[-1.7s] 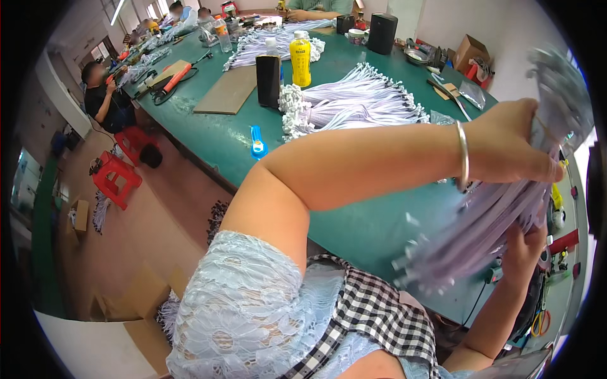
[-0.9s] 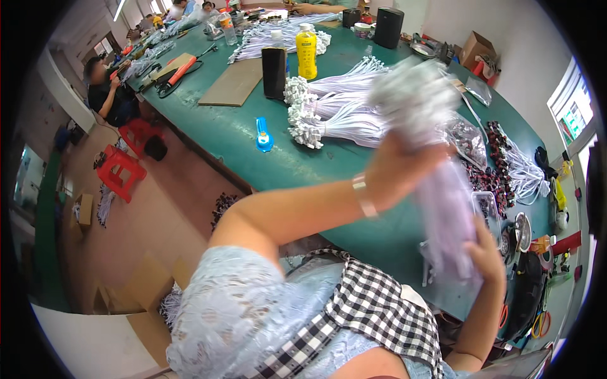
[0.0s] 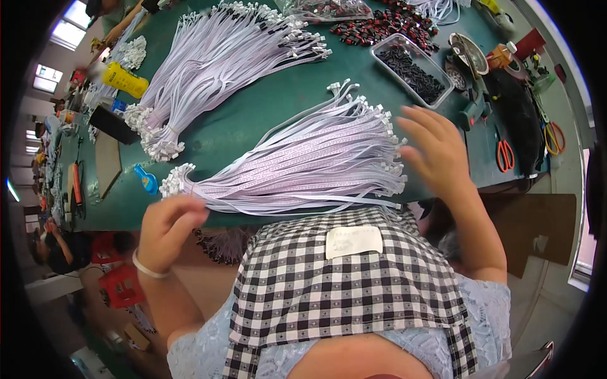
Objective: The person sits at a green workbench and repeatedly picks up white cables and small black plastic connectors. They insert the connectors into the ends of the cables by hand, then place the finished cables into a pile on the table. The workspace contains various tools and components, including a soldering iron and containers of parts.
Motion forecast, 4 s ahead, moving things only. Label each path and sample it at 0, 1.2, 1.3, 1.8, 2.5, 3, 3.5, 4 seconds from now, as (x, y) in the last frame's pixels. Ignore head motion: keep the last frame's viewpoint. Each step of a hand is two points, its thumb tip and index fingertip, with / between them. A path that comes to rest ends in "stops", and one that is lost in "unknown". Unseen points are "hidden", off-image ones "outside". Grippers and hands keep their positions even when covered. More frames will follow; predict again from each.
tied bundle of white cables: (299, 169) (321, 197) (324, 200) (326, 191) stops
small black connector sleeve: hidden hidden hidden hidden hidden hidden (417, 81) (371, 116)
left hand: (194, 215)/(200, 205) (306, 184)/(302, 172) (305, 191)/(302, 180) (337, 120)/(343, 112) (362, 114)/(363, 117) (352, 114)/(352, 116) (351, 126)/(349, 122) (354, 121)/(352, 119)
right hand: (399, 151)/(404, 122) (381, 172)/(389, 162) (389, 177)/(401, 170) (414, 77)/(413, 72) (415, 74)/(411, 70) (412, 79)/(409, 78) (422, 79)/(418, 72) (376, 114)/(371, 109)

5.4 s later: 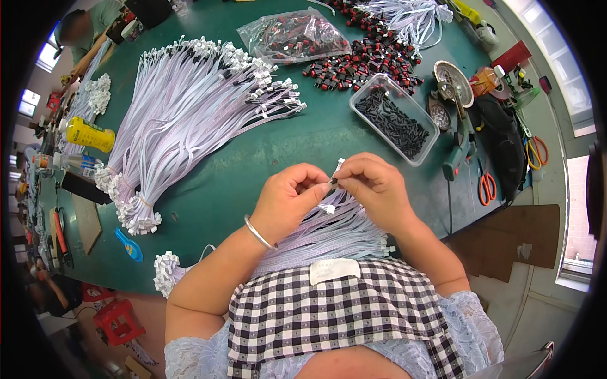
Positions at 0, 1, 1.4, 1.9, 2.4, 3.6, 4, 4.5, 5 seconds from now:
white ribbon cable: (299, 201) (295, 204) (294, 205) (298, 205) (267, 217) (278, 210) (214, 161) (272, 161) (272, 161)
white ribbon cable: hidden hidden hidden hidden hidden (245, 169) (193, 185) (227, 169) (215, 200)
small black connector sleeve: (334, 181) (333, 187) (331, 188) (333, 184) (321, 184) (303, 143) (307, 133) (293, 137) (293, 137)
left hand: (326, 188)/(326, 182) (327, 192)/(325, 188) (325, 194)/(323, 189) (323, 194)/(325, 173) (329, 185)/(329, 160) (288, 146)/(279, 129) (268, 147)/(272, 140) (262, 140)/(266, 128) (312, 169)/(306, 163)
right hand: (342, 182)/(340, 175) (344, 185)/(342, 181) (341, 185)/(336, 180) (340, 184)/(332, 173) (344, 177)/(341, 171) (307, 139)/(299, 134) (312, 126)/(305, 123) (322, 119)/(315, 108) (394, 122)/(394, 115)

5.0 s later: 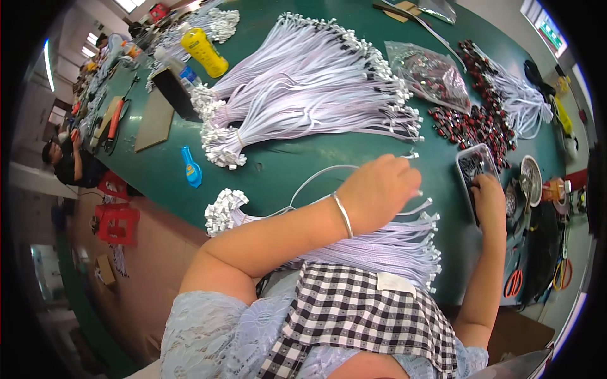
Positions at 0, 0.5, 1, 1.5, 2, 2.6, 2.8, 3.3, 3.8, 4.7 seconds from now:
white ribbon cable: (318, 173) (328, 184) (336, 188) stops
small black connector sleeve: hidden (481, 180) (427, 208) (412, 208) (418, 205) (418, 205) (417, 209) (413, 207) stops
left hand: (412, 193)/(411, 185) (400, 204)/(398, 201) (400, 210)/(398, 206) (401, 213)/(394, 208) (403, 204)/(399, 203) (397, 218)/(396, 211) (400, 217)/(398, 210) (399, 217)/(396, 208) (398, 217)/(397, 207) (394, 220)/(402, 208)
right hand: (475, 189)/(478, 182) (483, 184)/(486, 182) (429, 215)/(427, 207) (412, 219)/(415, 213) (418, 217)/(422, 211) (417, 213)/(420, 205) (418, 215)/(418, 206) (413, 213)/(416, 207) (412, 216)/(414, 210) (416, 218)/(417, 213)

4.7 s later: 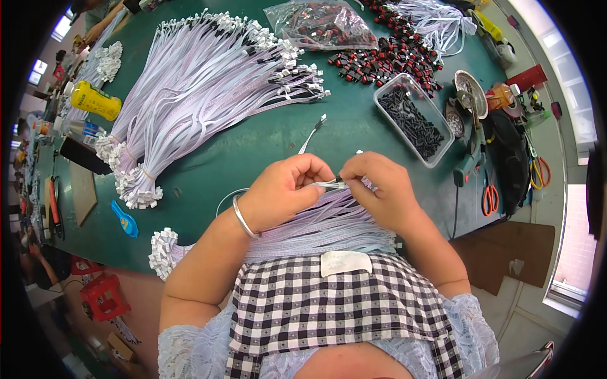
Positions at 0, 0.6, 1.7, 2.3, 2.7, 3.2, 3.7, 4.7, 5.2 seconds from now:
white ribbon cable: (245, 189) (244, 179) (243, 186) (270, 152) (260, 162) stops
white ribbon cable: hidden hidden hidden (304, 192) (314, 181) (315, 186) stops
small black connector sleeve: (339, 178) (332, 179) (331, 168) (314, 123) stops
small black connector sleeve: hidden hidden hidden hidden hidden (393, 148) (360, 168) (354, 168) (354, 169)
left hand: (325, 192)/(330, 175) (323, 184)/(329, 157) (324, 170)/(334, 133) (306, 124)/(311, 105) (342, 164)/(339, 158) (350, 168)/(347, 167) (346, 171)/(344, 171) stops
right hand: (350, 180)/(347, 176) (341, 184)/(340, 176) (338, 169)/(334, 160) (413, 131)/(414, 122) (410, 126)/(416, 121) (401, 152)/(394, 146) (366, 168)/(362, 162) (362, 171)/(360, 164) (362, 171)/(361, 164)

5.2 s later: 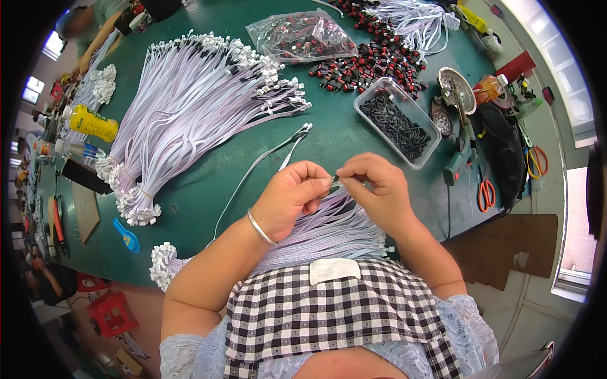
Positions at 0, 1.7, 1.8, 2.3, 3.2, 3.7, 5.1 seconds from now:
white ribbon cable: (296, 201) (260, 183) stops
white ribbon cable: hidden (308, 206) (311, 196) stops
small black connector sleeve: hidden hidden hidden hidden (384, 144) (369, 168) (367, 172)
left hand: (328, 181)/(327, 181) (319, 200)/(320, 188) (318, 194)/(326, 184) (343, 189)/(344, 179) (340, 192)/(342, 179) (344, 183)/(345, 180) (345, 184)/(343, 182)
right hand: (345, 179)/(343, 172) (402, 124)/(399, 116) (403, 123)/(397, 113) (406, 121)/(398, 113) (401, 154)/(390, 145) (379, 180)/(376, 171) (372, 173)/(375, 168)

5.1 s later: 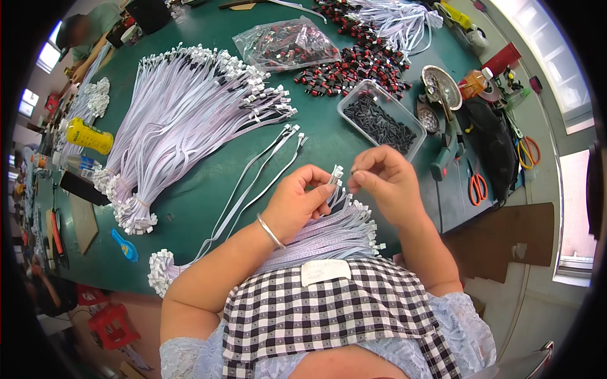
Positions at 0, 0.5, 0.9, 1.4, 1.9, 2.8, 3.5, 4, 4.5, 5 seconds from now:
white ribbon cable: (303, 202) (302, 200) (301, 201) (301, 201) (300, 201) (267, 168) (292, 157) stops
white ribbon cable: hidden hidden hidden hidden hidden hidden (310, 199) (295, 196) (284, 174) (291, 191)
small black connector sleeve: (353, 172) (346, 167) (342, 175) (339, 175) (336, 185) (308, 144) (302, 144) (302, 144) hidden hidden
left hand: (333, 186)/(331, 184) (329, 186)/(327, 183) (329, 188)/(326, 185) (329, 188)/(327, 187) (330, 192)/(329, 189) (297, 152)/(297, 140) (304, 194)/(308, 180) (302, 188)/(312, 176) (318, 160)/(321, 153) (324, 176)/(328, 172)
right hand: (357, 173)/(360, 168) (348, 166)/(347, 163) (347, 177)/(344, 173) (345, 177)/(342, 173) (343, 185)/(339, 180) (330, 146)/(324, 132) (391, 135)/(394, 128) (363, 231)/(360, 225) (351, 269)/(345, 261) (357, 175)/(352, 169)

